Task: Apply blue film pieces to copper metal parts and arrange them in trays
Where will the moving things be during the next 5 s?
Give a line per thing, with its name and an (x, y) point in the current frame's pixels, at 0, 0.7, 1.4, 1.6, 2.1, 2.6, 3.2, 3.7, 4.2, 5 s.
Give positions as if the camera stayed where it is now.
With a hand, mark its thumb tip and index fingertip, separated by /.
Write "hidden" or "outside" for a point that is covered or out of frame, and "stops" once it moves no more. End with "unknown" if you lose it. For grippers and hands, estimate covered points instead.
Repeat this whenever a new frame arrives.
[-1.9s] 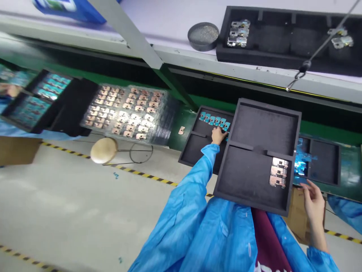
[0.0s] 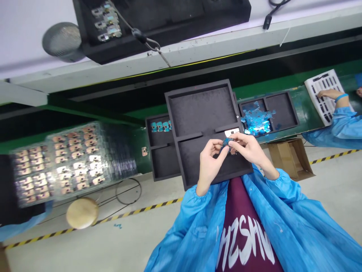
copper metal part: (226, 143) (227, 145) (227, 143) (223, 139) (240, 157) stops
blue film piece: (226, 143) (227, 145) (228, 145) (227, 144) (261, 133) (262, 124) (260, 121) (262, 116) hidden hidden
left hand: (228, 147)/(224, 145) (226, 141)/(225, 143) (227, 141)/(227, 136) (222, 137)/(222, 134) (238, 160)/(242, 157) (236, 161)/(236, 160) (234, 141)/(234, 131) (235, 143)/(233, 132) (228, 147)/(232, 136) (178, 124)/(174, 123)
right hand: (228, 142)/(226, 143) (230, 140)/(226, 136) (234, 141)/(229, 141) (235, 151)/(231, 154) (262, 132)/(263, 132) (260, 123)/(260, 123) (260, 124)/(261, 119) (261, 118)/(260, 114) (235, 138)/(227, 134) (249, 138)/(243, 133)

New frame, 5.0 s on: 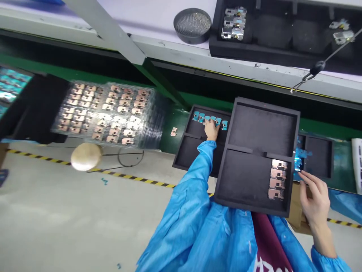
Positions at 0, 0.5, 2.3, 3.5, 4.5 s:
copper metal part: (218, 122) (234, 151) (270, 181) (262, 163) (260, 191)
blue film piece: (218, 122) (235, 151) (274, 183) (282, 189) (295, 156)
left hand: (220, 126)/(216, 123) (225, 146)/(232, 144) unknown
right hand: (301, 182)/(298, 174) (282, 173)/(275, 166) (277, 179)/(275, 174) (293, 196)/(294, 200) (296, 159)/(298, 153)

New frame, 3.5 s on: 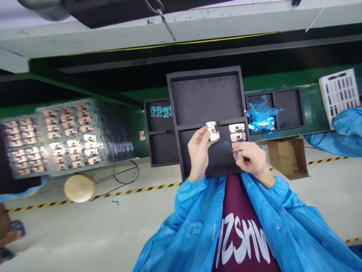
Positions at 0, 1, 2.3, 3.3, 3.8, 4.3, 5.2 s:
copper metal part: (212, 131) (225, 158) (225, 163) stops
copper metal part: hidden hidden (169, 109) (219, 139) (230, 141) (238, 139) (226, 149)
blue film piece: (227, 148) (265, 116) hidden hidden hidden hidden hidden
blue film piece: hidden hidden (169, 109) (219, 139) (230, 141) (239, 140) (267, 126)
left hand: (211, 131)/(211, 128) (222, 155)/(225, 157) (172, 112)/(169, 110) (217, 138)/(218, 138) (229, 143)/(231, 140) (239, 141)/(240, 137) (223, 148)/(227, 147)
right hand: (240, 151)/(238, 154) (267, 118)/(268, 112) (260, 145)/(257, 140) (217, 147)/(223, 139) (234, 138)/(231, 139) (244, 138)/(240, 136) (266, 126)/(268, 126)

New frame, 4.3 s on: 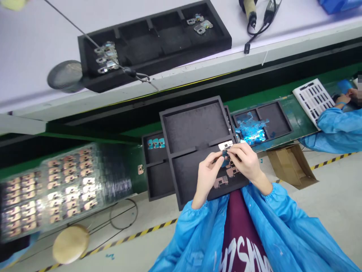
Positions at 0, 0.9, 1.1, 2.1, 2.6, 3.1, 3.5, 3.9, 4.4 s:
copper metal part: (225, 156) (220, 167) (219, 169) (218, 172) stops
copper metal part: (176, 137) (176, 137) (176, 137) (176, 137) (177, 134) (144, 158) (198, 157) (208, 159) (212, 158)
blue film piece: (225, 156) (256, 137) (254, 138) (254, 140) hidden hidden hidden hidden hidden
blue film piece: hidden hidden hidden (177, 136) (178, 133) (146, 158) (198, 156) (208, 159) (212, 161)
left hand: (225, 157)/(226, 153) (215, 166)/(220, 165) (217, 167)/(221, 166) (178, 142)/(174, 140) (182, 136)/(178, 135) (148, 157)/(146, 151) (200, 161)/(201, 156) (208, 160)/(210, 156) (210, 159)/(212, 153)
right hand: (230, 153)/(225, 152) (255, 137)/(257, 137) (255, 136)/(255, 136) (252, 141)/(257, 144) (261, 156)/(263, 157) unknown

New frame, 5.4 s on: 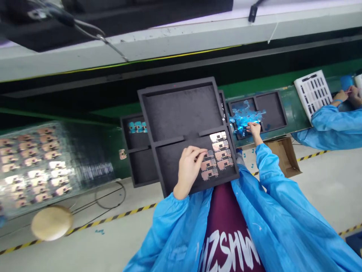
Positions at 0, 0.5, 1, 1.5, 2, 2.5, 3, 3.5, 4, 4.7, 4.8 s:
copper metal part: (144, 127) (144, 127) (138, 128) (104, 158) (205, 158) (212, 154) (213, 153) (209, 151) (193, 145) (204, 147) (203, 147)
blue film piece: (249, 125) (244, 120) (239, 116) (248, 112) hidden hidden hidden hidden hidden hidden hidden
blue film piece: hidden hidden hidden hidden (210, 162) (212, 159) (212, 157) (208, 161) (224, 155) (250, 126) (251, 124)
left hand: (204, 152)/(208, 151) (119, 137)/(123, 135) (139, 115)/(146, 120) (108, 161)/(95, 161) (207, 160)/(205, 148) (212, 162)/(212, 159) (212, 160)/(213, 155) (205, 156)/(207, 148) (188, 147)/(188, 143) (199, 147)/(201, 145) (194, 147)/(196, 145)

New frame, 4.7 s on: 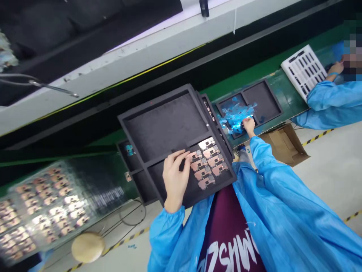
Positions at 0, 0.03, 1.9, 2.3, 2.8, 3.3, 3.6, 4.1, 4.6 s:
copper metal part: hidden hidden (157, 160) (213, 143) (201, 147) (199, 148) (202, 150) (200, 148) (159, 155)
blue film piece: hidden hidden hidden (214, 144) (199, 149) (198, 149) (201, 151) (200, 150) (223, 137)
left hand: (187, 159)/(190, 156) (181, 161)/(184, 157) (165, 161)/(168, 152) (207, 142)/(209, 143) (199, 148)/(199, 145) (200, 149)/(201, 148) (201, 151)/(204, 144) (197, 149)/(199, 141) (156, 158)/(156, 153)
right hand: (242, 121)/(242, 120) (242, 120)/(242, 120) (238, 116)/(238, 116) (221, 140)/(218, 130) (201, 152)/(202, 139) (203, 144)/(197, 143) (206, 144)/(197, 142) (207, 151)/(197, 153) (227, 136)/(224, 135)

